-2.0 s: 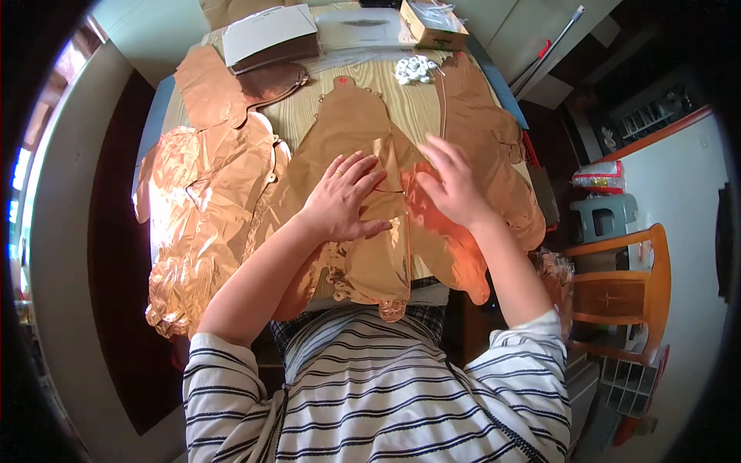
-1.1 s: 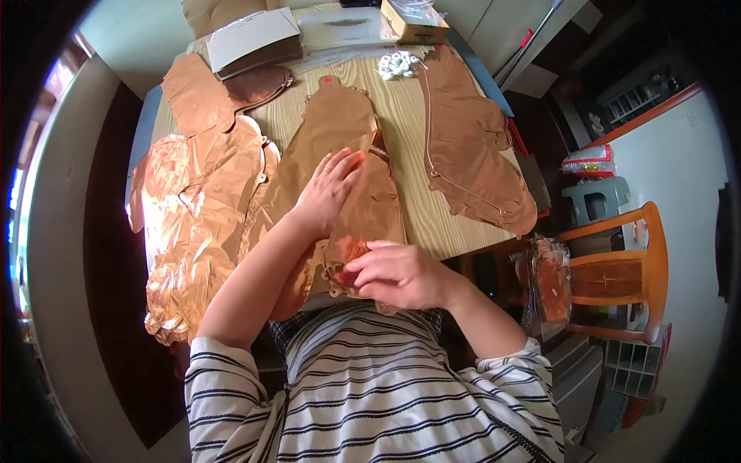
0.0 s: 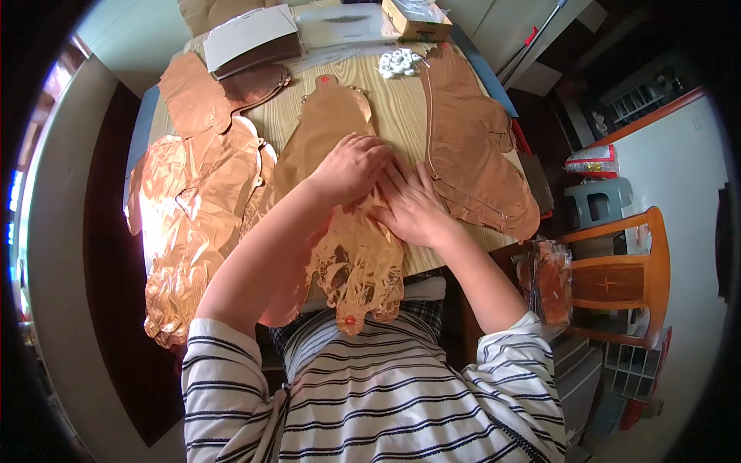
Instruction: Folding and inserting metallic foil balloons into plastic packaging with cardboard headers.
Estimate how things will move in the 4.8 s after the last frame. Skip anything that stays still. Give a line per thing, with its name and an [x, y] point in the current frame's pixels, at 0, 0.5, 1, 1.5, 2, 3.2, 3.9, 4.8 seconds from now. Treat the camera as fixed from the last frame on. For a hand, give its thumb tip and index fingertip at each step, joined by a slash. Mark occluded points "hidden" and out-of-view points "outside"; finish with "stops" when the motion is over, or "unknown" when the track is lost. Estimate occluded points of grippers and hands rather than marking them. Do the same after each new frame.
copper foil letter A balloon: [345, 205] [347, 204] [347, 201] [344, 202] [329, 211] [343, 206] [343, 198] [342, 191]
left hand: [380, 161]/[387, 147] [379, 163]/[379, 146] [375, 150]/[379, 130] [373, 137]/[373, 116] [254, 326]/[260, 332] [324, 242]/[322, 198] [302, 161]/[305, 144] [314, 175]/[306, 158]
right hand: [372, 210]/[380, 165] [368, 213]/[381, 168] [370, 213]/[380, 166] [388, 269]/[387, 218] [389, 269]/[385, 220] [376, 215]/[364, 180] [334, 288]/[320, 264] [330, 290]/[319, 255]

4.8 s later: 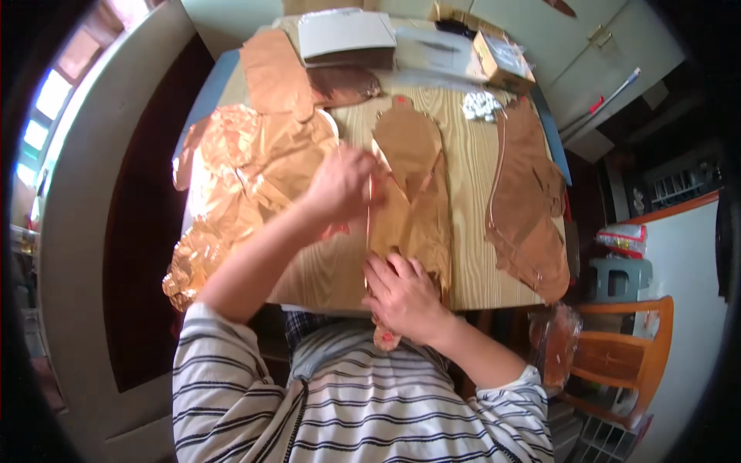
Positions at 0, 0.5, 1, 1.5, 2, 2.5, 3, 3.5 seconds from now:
copper foil letter A balloon: [406, 215] [407, 202] [408, 192] [406, 212] [407, 240] stops
FALL printed cardboard header card: [345, 32] [345, 32] [342, 32] [399, 94] [424, 214] [413, 233] [403, 229] [406, 228]
left hand: [380, 191]/[376, 172] [372, 153]/[369, 135] [304, 58]/[305, 57] [375, 126]/[396, 102] [383, 324]/[382, 273] [362, 292]/[362, 258] [366, 294]/[366, 256] [365, 285]/[364, 252]
right hand: [368, 304]/[367, 269] [369, 327]/[367, 286] [408, 272]/[410, 247] [424, 154]/[433, 124] [453, 238]/[445, 242] [477, 282]/[478, 257] [449, 288]/[443, 260] [436, 309]/[433, 298]

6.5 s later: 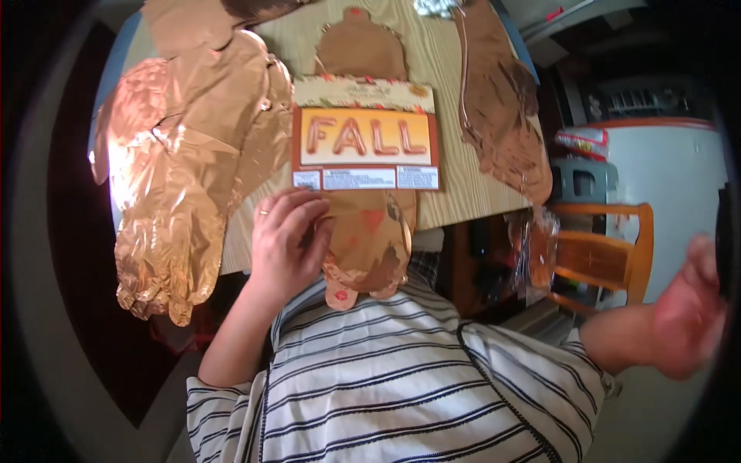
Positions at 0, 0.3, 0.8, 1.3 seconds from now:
FALL printed cardboard header card: [365, 133] [365, 133] [362, 119] [365, 115]
left hand: [325, 223]/[324, 206] [330, 232]/[330, 207] [375, 246]/[373, 210] [360, 224]/[361, 199]

